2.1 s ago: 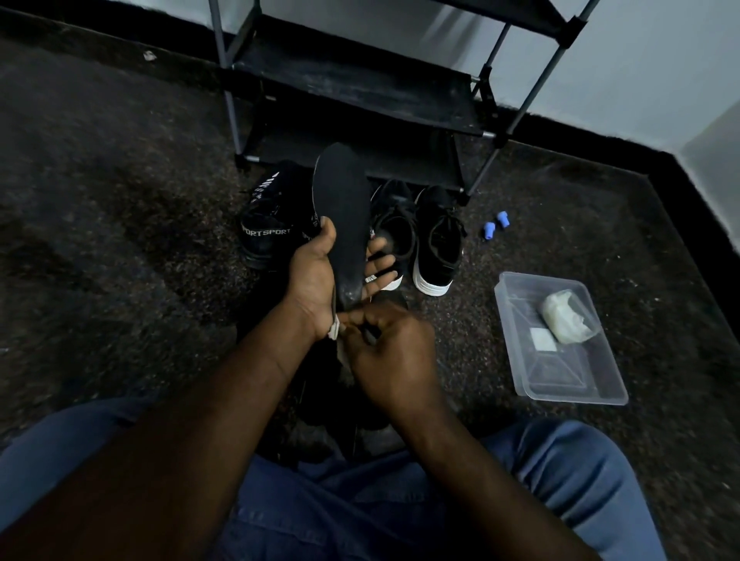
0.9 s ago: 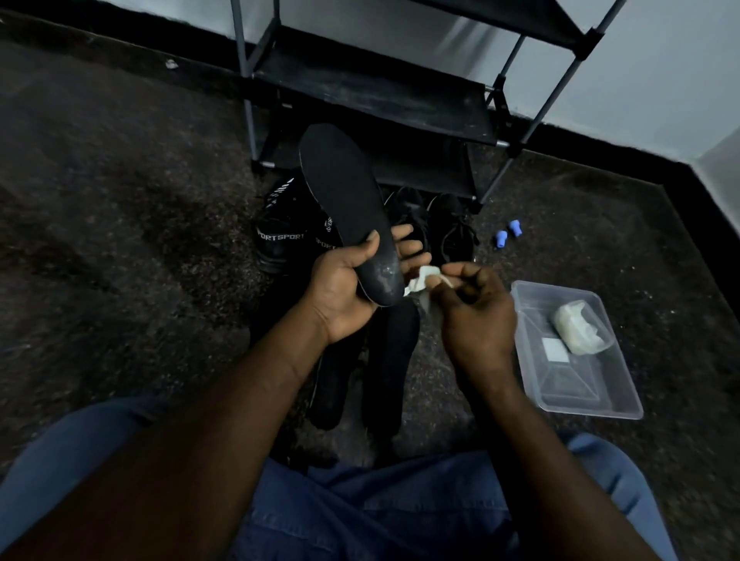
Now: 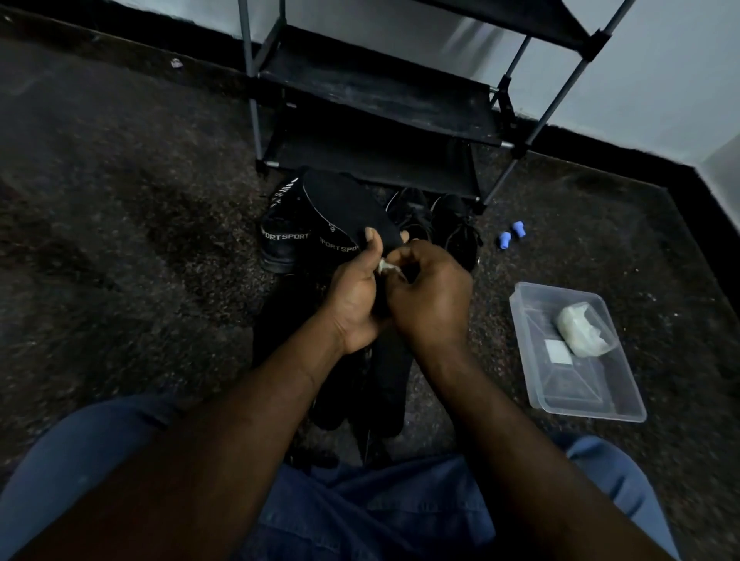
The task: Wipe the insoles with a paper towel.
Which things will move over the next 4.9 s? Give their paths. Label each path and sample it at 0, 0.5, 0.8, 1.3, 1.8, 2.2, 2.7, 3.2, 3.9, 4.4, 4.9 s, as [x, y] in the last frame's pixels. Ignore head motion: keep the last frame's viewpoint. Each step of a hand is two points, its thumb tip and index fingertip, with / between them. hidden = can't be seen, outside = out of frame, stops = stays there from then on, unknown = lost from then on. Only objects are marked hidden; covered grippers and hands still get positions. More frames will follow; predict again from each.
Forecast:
black insole: [363, 226] [364, 225] [357, 221] [357, 221] [360, 229] [357, 225] [366, 229] [389, 258] [371, 240] stops
crumpled white paper towel: [387, 268] [387, 264] [378, 269] [376, 273] [380, 270] [375, 274] [388, 267] [448, 288] [399, 291] stops
left hand: [373, 228]/[413, 245] [370, 228]/[406, 240] [369, 227]/[405, 238] [367, 226]/[404, 239] [370, 228]/[406, 241] [366, 226]/[405, 238] [372, 230]/[410, 244] [386, 243]/[415, 258] [391, 256]/[417, 264] [392, 255]/[418, 258] [389, 254]/[415, 258]
right hand: [395, 267]/[391, 258] [396, 262]/[390, 259] [388, 270]/[379, 262] [385, 274]/[377, 269] [389, 272]/[382, 267] [383, 274]/[377, 272] [395, 270]/[391, 265] [462, 276]/[463, 270] [412, 294]/[406, 286] stops

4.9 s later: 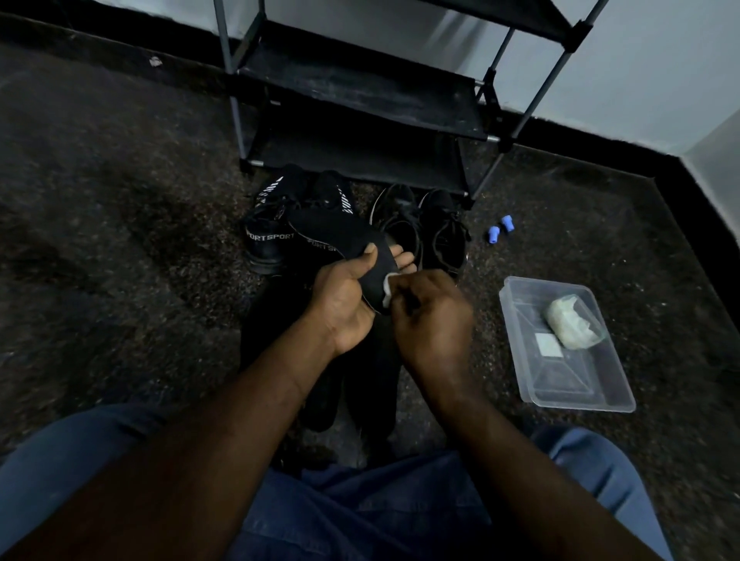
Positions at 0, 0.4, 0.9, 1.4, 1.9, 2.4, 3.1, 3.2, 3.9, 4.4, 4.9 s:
black insole: [356, 241] [349, 240] [350, 240] [348, 233] [369, 237] [374, 246] [365, 238] [364, 237] [392, 232] [368, 231] [396, 241]
crumpled white paper towel: [388, 288] [363, 292] [387, 274] [386, 273] [398, 269] [404, 270] [397, 250] [396, 266] [413, 255] [404, 298] [402, 309]
left hand: [374, 252]/[400, 255] [365, 245]/[395, 250] [368, 246]/[397, 249] [374, 252]/[392, 246] [391, 280]/[409, 254] [393, 299]/[413, 263] [387, 297]/[407, 262] [383, 294]/[403, 254] [399, 317]/[425, 284] [380, 293]/[400, 253] [399, 273]/[416, 251]
right hand: [398, 290]/[392, 282] [372, 302]/[366, 293] [396, 278]/[391, 267] [393, 278]/[387, 267] [411, 273]/[406, 261] [413, 280]/[408, 265] [407, 259]/[399, 244] [407, 276]/[397, 258] [423, 266]/[416, 247] [417, 301]/[409, 291] [407, 296]/[403, 294]

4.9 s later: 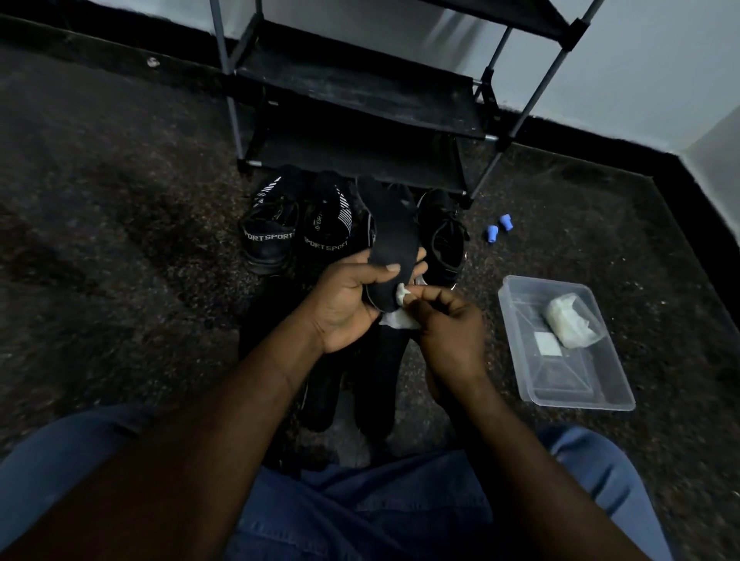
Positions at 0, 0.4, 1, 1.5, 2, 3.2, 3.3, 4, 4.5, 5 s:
black insole: [393, 241] [390, 239] [384, 251] [375, 248] [380, 246] [379, 234] [377, 236] [389, 256] [449, 291] [485, 334]
crumpled white paper towel: [400, 309] [404, 265] [378, 287] [359, 297] [399, 265] [395, 271] [383, 286] [367, 302] [461, 339] [527, 352]
left hand: [396, 272]/[414, 250] [387, 257]/[411, 248] [378, 250]/[409, 250] [371, 251]/[400, 248] [378, 249]/[400, 244] [377, 255]/[397, 246] [372, 255]/[392, 246] [376, 252]/[394, 251] [414, 307]/[427, 291] [440, 353]/[451, 338]
right hand: [404, 296]/[401, 294] [414, 272]/[407, 259] [387, 292]/[385, 284] [365, 307]/[360, 293] [407, 268]/[404, 260] [401, 278]/[397, 272] [389, 294]/[387, 288] [372, 306]/[369, 295] [469, 334]/[460, 317] [513, 349]/[515, 332]

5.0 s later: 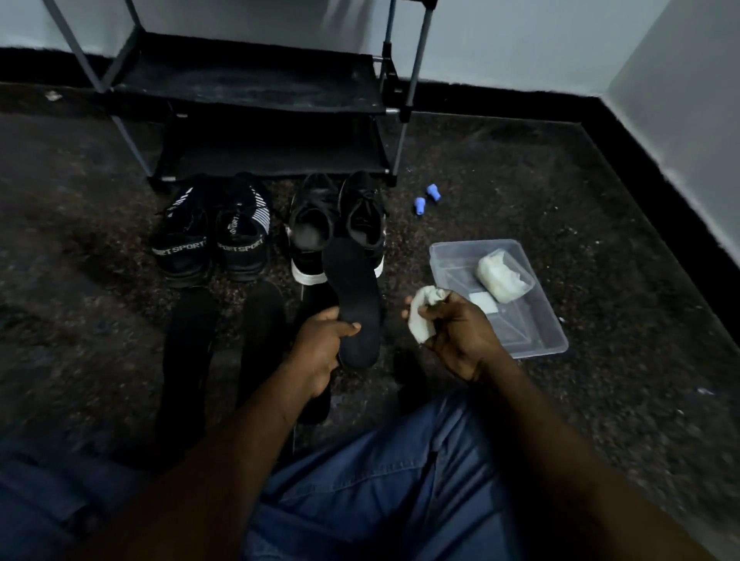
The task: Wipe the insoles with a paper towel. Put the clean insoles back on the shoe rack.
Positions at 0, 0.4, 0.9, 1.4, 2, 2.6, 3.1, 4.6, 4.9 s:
black insole: [356, 301] [383, 314] [380, 332] [386, 346] [386, 346] [386, 346] [369, 337] [370, 91] [368, 78]
crumpled white paper towel: [423, 312] [428, 309] [476, 290] [483, 285] [486, 271] [505, 273] stops
left hand: [357, 330]/[364, 314] [373, 355]/[381, 337] [370, 336]/[359, 339] [390, 311]/[390, 294] [401, 301]/[408, 297] [352, 343]/[342, 348] [363, 336]/[357, 326] [368, 107]/[355, 96] [367, 119]/[364, 110]
right hand: [419, 313]/[416, 296] [435, 289]/[430, 292] [481, 281]/[481, 273] [492, 268]/[492, 261] [490, 268]/[489, 262] [387, 351]/[392, 348] [380, 357]/[390, 350] [384, 128]/[390, 125] [375, 116]/[378, 112]

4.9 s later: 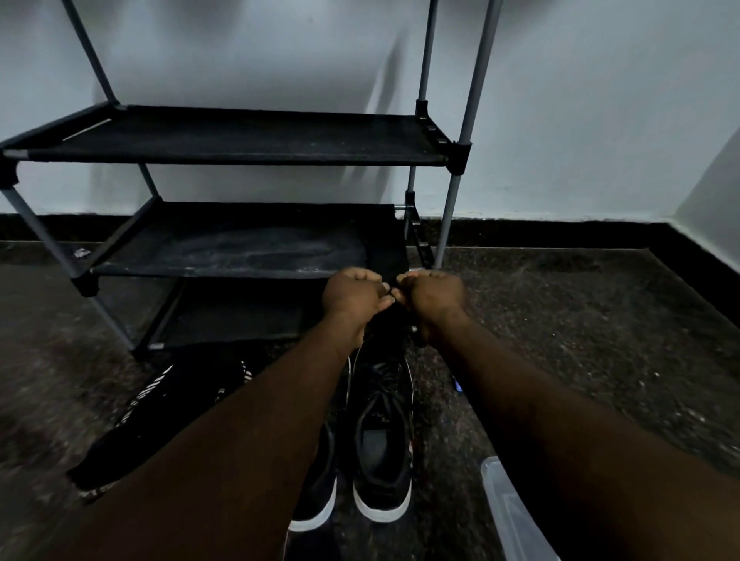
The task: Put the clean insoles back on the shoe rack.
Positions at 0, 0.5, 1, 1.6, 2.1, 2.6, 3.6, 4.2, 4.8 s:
black insole: outside outside outside outside outside [310, 366] [340, 296] [340, 294] [337, 261]
left hand: [385, 289]/[381, 280] [381, 283]/[383, 271] [345, 382]/[350, 380] outside outside [285, 421]/[286, 370] [320, 337]/[317, 280] [317, 268]/[304, 256] [325, 282]/[331, 273]
right hand: [396, 283]/[399, 281] [397, 284]/[398, 272] [379, 403]/[366, 399] outside outside [318, 406]/[312, 413] [347, 340]/[338, 304] [348, 331]/[348, 334] [346, 301]/[339, 301]

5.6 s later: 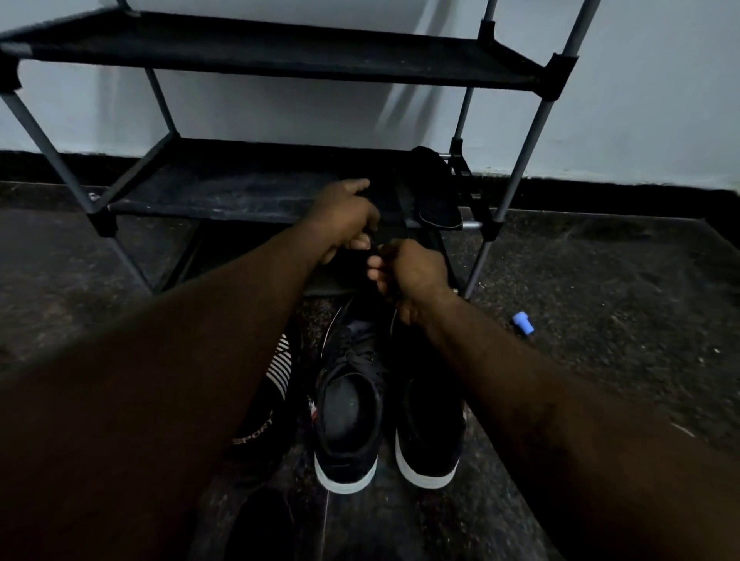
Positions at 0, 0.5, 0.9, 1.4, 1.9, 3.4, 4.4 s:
black insole: [382, 208] [374, 182] stops
black insole: [260, 534] [260, 534] [260, 534] [260, 534] [260, 534] [271, 267] [278, 199]
left hand: [369, 223]/[366, 183] [380, 191]/[363, 161] [387, 201]/[365, 175] [354, 296]/[355, 274] outside [185, 347]/[195, 304] [231, 247]/[233, 227]
right hand: [386, 251]/[374, 253] [388, 229]/[379, 233] [386, 225]/[378, 229] [368, 335]/[367, 353] outside [230, 352]/[223, 356] [255, 237]/[257, 235]

